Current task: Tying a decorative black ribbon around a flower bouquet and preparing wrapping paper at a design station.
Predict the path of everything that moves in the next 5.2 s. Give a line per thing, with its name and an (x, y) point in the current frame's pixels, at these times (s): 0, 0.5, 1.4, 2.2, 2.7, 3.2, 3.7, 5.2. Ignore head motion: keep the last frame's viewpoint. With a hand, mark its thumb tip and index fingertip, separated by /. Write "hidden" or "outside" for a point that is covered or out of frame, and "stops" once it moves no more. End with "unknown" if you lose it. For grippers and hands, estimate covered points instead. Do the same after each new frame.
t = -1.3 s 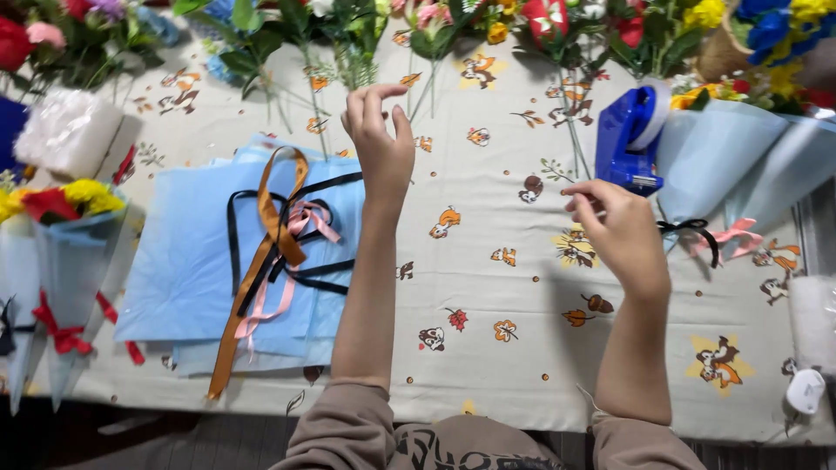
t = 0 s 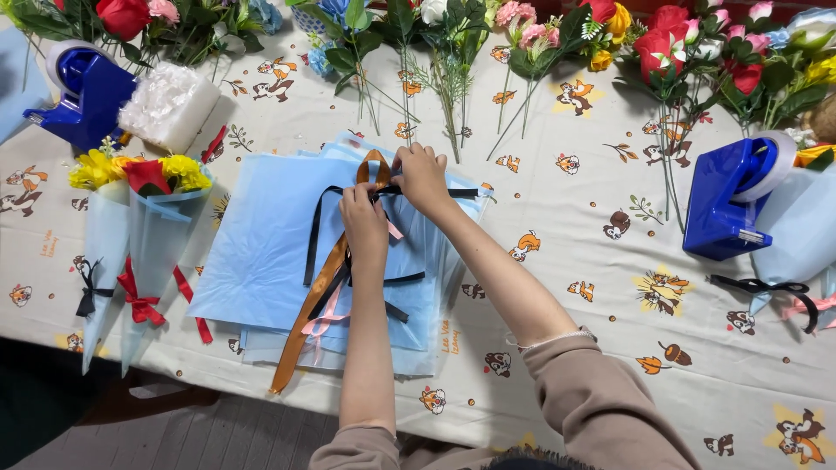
light blue wrapping sheet: (347, 251) (348, 251) (509, 213) (582, 271) (578, 280) (579, 269) stops
bunch of gold, black and pink ribbons: (342, 258) (343, 261) (329, 274) (329, 255) stops
left hand: (378, 206)/(374, 192) (371, 202)/(371, 190) (340, 218)/(342, 197) (414, 195)/(407, 175) (481, 197)/(489, 185) (543, 222)/(545, 201) (542, 216)/(549, 190) (516, 216)/(540, 188)
right hand: (396, 179)/(398, 169) (394, 188)/(395, 174) (608, 162)/(611, 151) (545, 276)/(544, 241) (528, 306)/(538, 302) (567, 221)/(561, 216) (549, 197)/(552, 174) (551, 204)/(545, 181)

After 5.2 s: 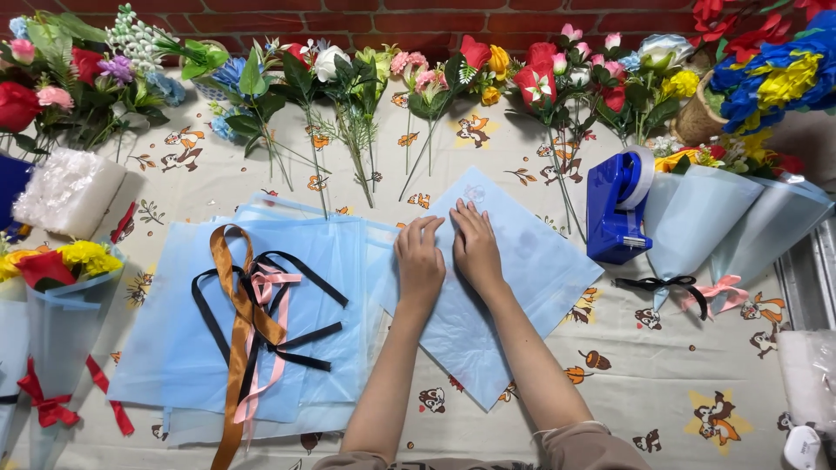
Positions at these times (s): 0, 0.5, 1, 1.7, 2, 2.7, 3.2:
blue flower sprig with feathery leaves: (353, 133) (351, 128) (345, 94) (455, 144) (479, 149) stops
white rose stem: (336, 85) (336, 85) (369, 69) (411, 102) stops
left hand: (427, 249)/(442, 220) (373, 188)/(353, 177) (372, 154)/(378, 156) (473, 241)/(478, 248) (480, 247)/(482, 251) (479, 250)/(475, 258) (480, 251)/(475, 258)
right hand: (459, 232)/(450, 211) (457, 231)/(450, 212) (456, 233)/(450, 214) (486, 213)/(473, 202) (483, 208)/(464, 205) stops

